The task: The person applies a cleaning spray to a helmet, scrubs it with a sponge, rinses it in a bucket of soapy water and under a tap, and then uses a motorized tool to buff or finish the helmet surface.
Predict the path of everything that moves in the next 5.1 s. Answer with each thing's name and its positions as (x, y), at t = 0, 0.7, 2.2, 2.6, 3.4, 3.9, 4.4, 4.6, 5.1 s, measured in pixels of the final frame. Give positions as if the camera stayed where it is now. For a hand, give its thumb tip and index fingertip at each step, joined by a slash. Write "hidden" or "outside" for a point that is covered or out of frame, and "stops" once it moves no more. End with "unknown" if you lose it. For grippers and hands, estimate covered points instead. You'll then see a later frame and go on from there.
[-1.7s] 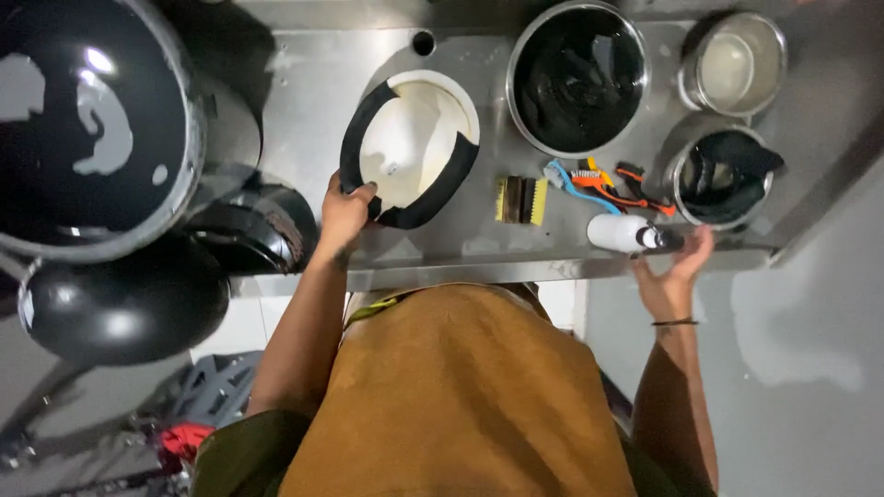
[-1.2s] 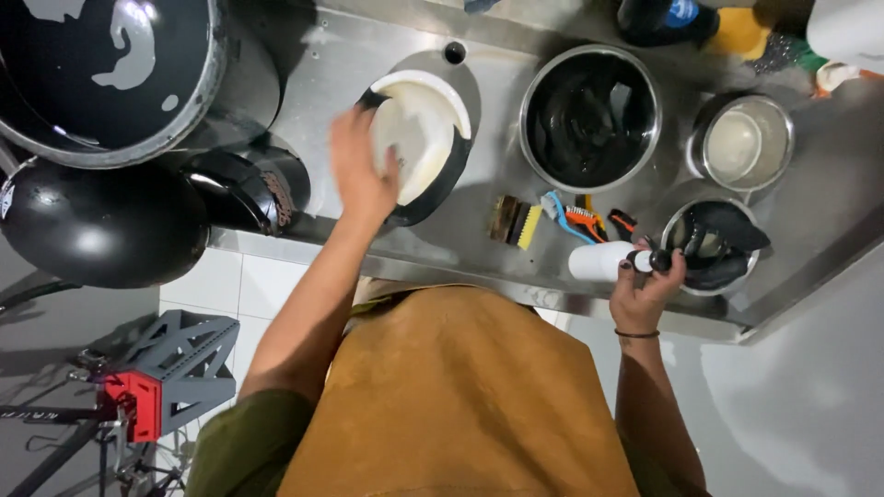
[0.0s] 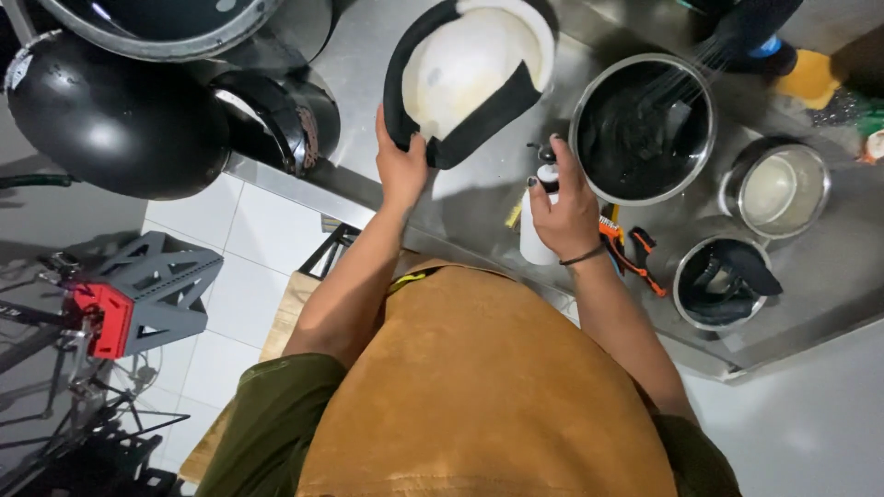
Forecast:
white foam helmet liner with black padding: (467, 76) (503, 73) (540, 135) (525, 126) (524, 130) (455, 129) (433, 67) (442, 77) (444, 48)
white pump spray bottle: (541, 218) (539, 213) (520, 215) (548, 183) (536, 198) (611, 289) (621, 294) stops
wooden scrub brush with yellow bristles: (531, 210) (531, 210) (531, 210) (531, 210) (531, 210) (531, 210) (531, 210) (530, 205) (620, 127)
left hand: (414, 138)/(376, 107) (437, 146)/(395, 105) (477, 168)/(466, 112) (478, 166)/(480, 113) (465, 143)/(473, 88) (411, 87)/(401, 81) (408, 89)/(351, 43) (426, 121)/(386, 91) (392, 92)/(372, 35)
right hand: (536, 180)/(552, 140) (546, 174)/(565, 140) (514, 172)/(530, 124) (576, 125)/(610, 83) (557, 161)/(593, 126) (622, 296)/(650, 296) (539, 233)/(546, 217) (514, 214)/(542, 190) (610, 134)/(633, 105)

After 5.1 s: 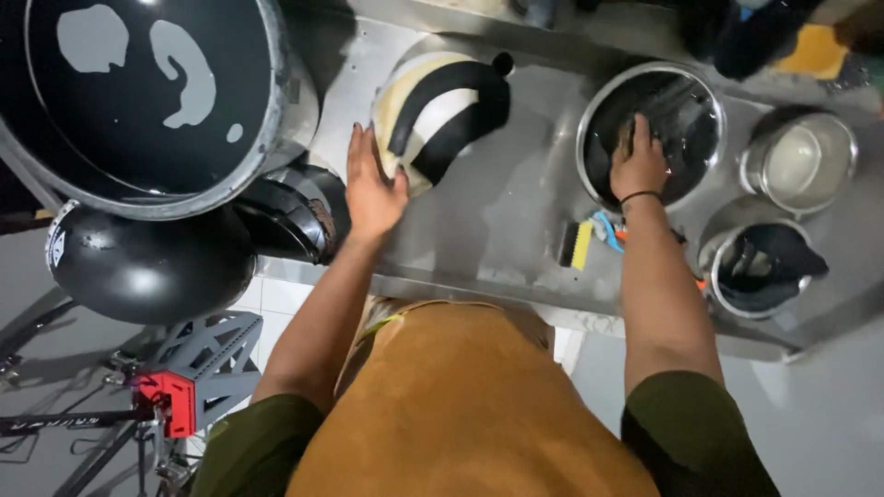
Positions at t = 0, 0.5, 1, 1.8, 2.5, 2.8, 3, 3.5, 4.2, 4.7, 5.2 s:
white foam helmet liner with black padding: (439, 119) (453, 101) (475, 132) (503, 115) (488, 115) (482, 112) (482, 120) (488, 118) (482, 118) (475, 118) (481, 125)
wooden scrub brush with yellow bristles: (628, 138) (475, 149) (468, 160) (495, 140) (605, 156) (630, 151) (525, 183) (450, 157) (469, 151) (598, 163) (477, 175)
left hand: (397, 171)/(368, 127) (408, 143)/(388, 120) (417, 159)/(404, 134) (455, 154)/(439, 133) (432, 143)/(420, 120) (420, 141)/(409, 118) (427, 150)/(413, 121) (440, 152)/(418, 118) (425, 151)/(408, 115) (433, 147)/(407, 108) (429, 126)/(419, 95)
right hand: (619, 146)/(638, 114) (481, 156)/(488, 122) (471, 184)/(473, 171) (483, 154)/(496, 141) (606, 164)/(622, 144) (631, 140)/(641, 128) (530, 180)/(544, 160) (448, 162)/(451, 144) (479, 158)/(471, 147) (596, 159)/(605, 136) (487, 182)/(474, 153)

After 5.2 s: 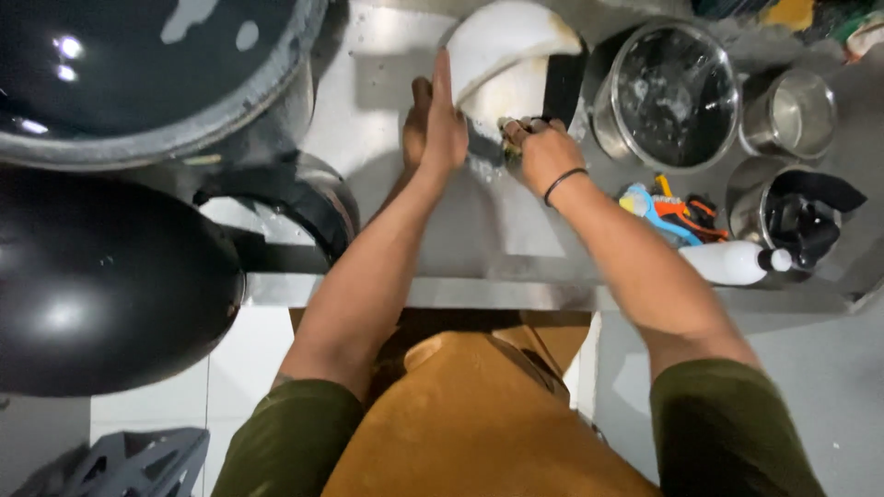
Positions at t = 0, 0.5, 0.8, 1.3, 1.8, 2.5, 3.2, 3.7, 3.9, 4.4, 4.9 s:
white foam helmet liner with black padding: (514, 77) (523, 85) (521, 84) (477, 54) (507, 87) (480, 63) (482, 78) (481, 123) (484, 122) (482, 94) (513, 104)
wooden scrub brush with yellow bristles: (511, 141) (475, 123) (471, 128) (667, 96) (541, 145) (561, 91) (676, 69) (564, 118) (566, 125) (512, 159) (497, 127)
left hand: (450, 89)/(438, 50) (455, 88)/(443, 61) (453, 79)/(455, 79) (438, 90)/(388, 58) (424, 130)/(446, 105) (484, 157)/(478, 157) (448, 153)/(456, 152) (459, 133)/(402, 89) (445, 134)/(428, 99) (408, 93)/(431, 26) (453, 131)/(455, 67)
right hand: (525, 147)/(504, 116) (472, 125)/(478, 89) (485, 126)/(475, 103) (669, 100)/(683, 61) (549, 141)/(565, 108) (511, 159)/(516, 121) (667, 88)/(685, 47) (566, 130)/(574, 90) (551, 130)/(565, 101) (524, 164)/(530, 123) (492, 121)/(495, 121)

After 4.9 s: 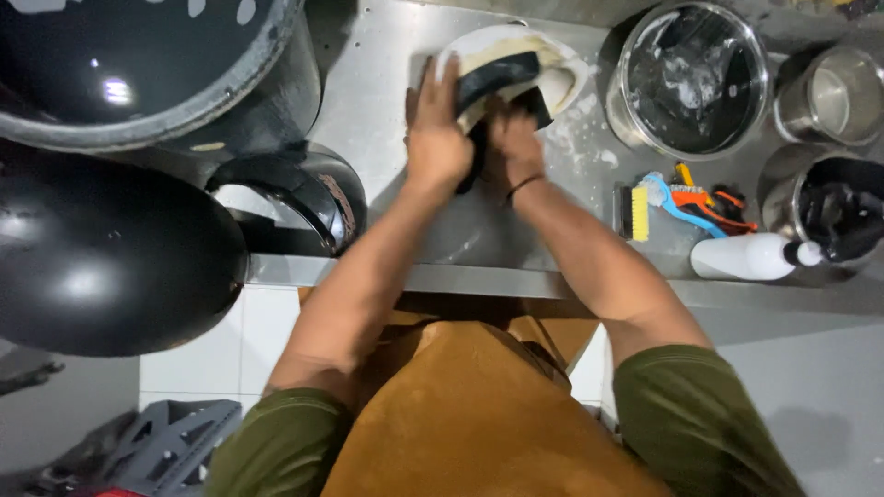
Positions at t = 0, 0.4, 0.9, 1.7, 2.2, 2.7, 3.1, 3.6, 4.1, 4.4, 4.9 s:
white foam helmet liner with black padding: (506, 91) (511, 72) (498, 74) (510, 71) (514, 68) (524, 62) (527, 74) (521, 69) (495, 88) (493, 78) (483, 52)
wooden scrub brush with yellow bristles: (497, 116) (504, 107) (512, 97) (483, 153) (679, 70) (506, 112) (487, 138) (485, 144) (553, 99) (564, 102) (690, 54)
left hand: (448, 120)/(446, 56) (458, 119)/(455, 51) (436, 133)/(438, 55) (449, 110)/(436, 52) (452, 117)/(420, 62) (470, 112)/(435, 69) (466, 105)/(442, 75) (464, 99)/(431, 64) (444, 106)/(411, 71) (462, 156)/(472, 141) (444, 122)/(444, 121)
right hand: (490, 110)/(496, 111) (474, 155)/(471, 123) (504, 129)/(505, 116) (481, 173)/(472, 138) (678, 73)/(691, 42) (522, 110)/(524, 95) (495, 151)/(492, 106) (505, 147)/(493, 130) (566, 108)/(564, 72) (576, 101)/(587, 61) (685, 61)/(716, 14)

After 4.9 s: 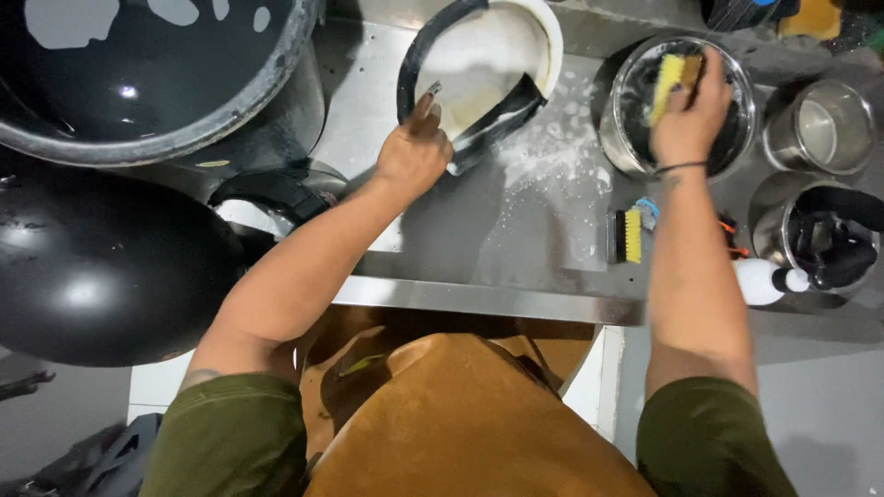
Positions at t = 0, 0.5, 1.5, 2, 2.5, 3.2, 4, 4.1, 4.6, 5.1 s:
white foam helmet liner with black padding: (478, 80) (499, 89) (494, 98) (490, 113) (492, 133) (478, 129) (487, 107) (488, 112) (493, 110) (487, 98)
wooden scrub brush with yellow bristles: (675, 86) (528, 126) (541, 111) (656, 98) (561, 81) (659, 81) (559, 115) (532, 149) (561, 222) (550, 212)
left hand: (440, 144)/(441, 143) (449, 157)/(442, 137) (455, 185)/(464, 167) (463, 158)/(466, 115) (460, 162)/(462, 124) (426, 168)/(442, 131) (484, 200)/(481, 171) (484, 193)/(478, 171) (488, 204)/(497, 176) (473, 173)/(474, 169)
right hand: (672, 92)/(699, 50) (526, 150)/(517, 121) (549, 141)/(523, 119) (661, 107)/(669, 65) (579, 91)/(555, 79) (670, 92)/(664, 45) (581, 135)/(553, 114) (548, 144)/(526, 130) (569, 192)/(570, 167) (641, 70)/(633, 68)

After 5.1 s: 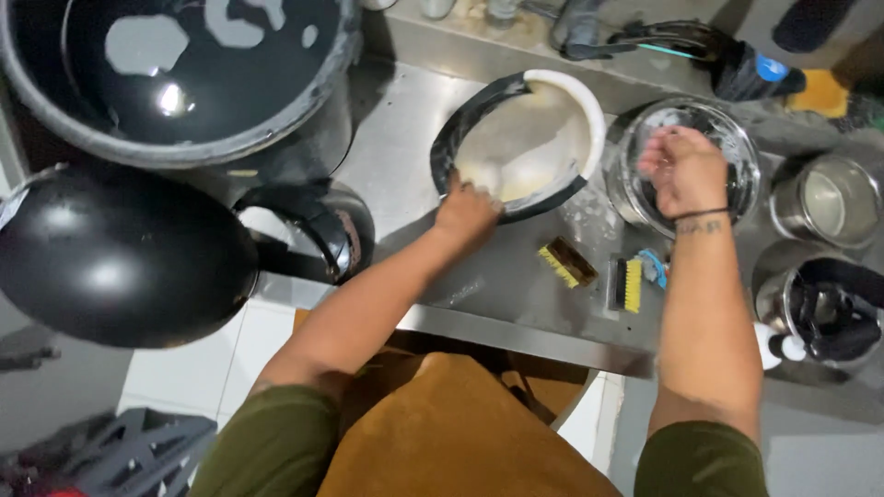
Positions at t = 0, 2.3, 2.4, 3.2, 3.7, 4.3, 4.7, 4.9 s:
white foam helmet liner with black padding: (517, 145) outside outside outside outside outside outside outside
left hand: (494, 211)/(495, 208) (172, 16)/(167, 21) (170, 28)/(169, 34) outside (178, 14)/outside outside outside outside
right hand: (664, 139)/(657, 136) outside outside outside outside outside outside outside

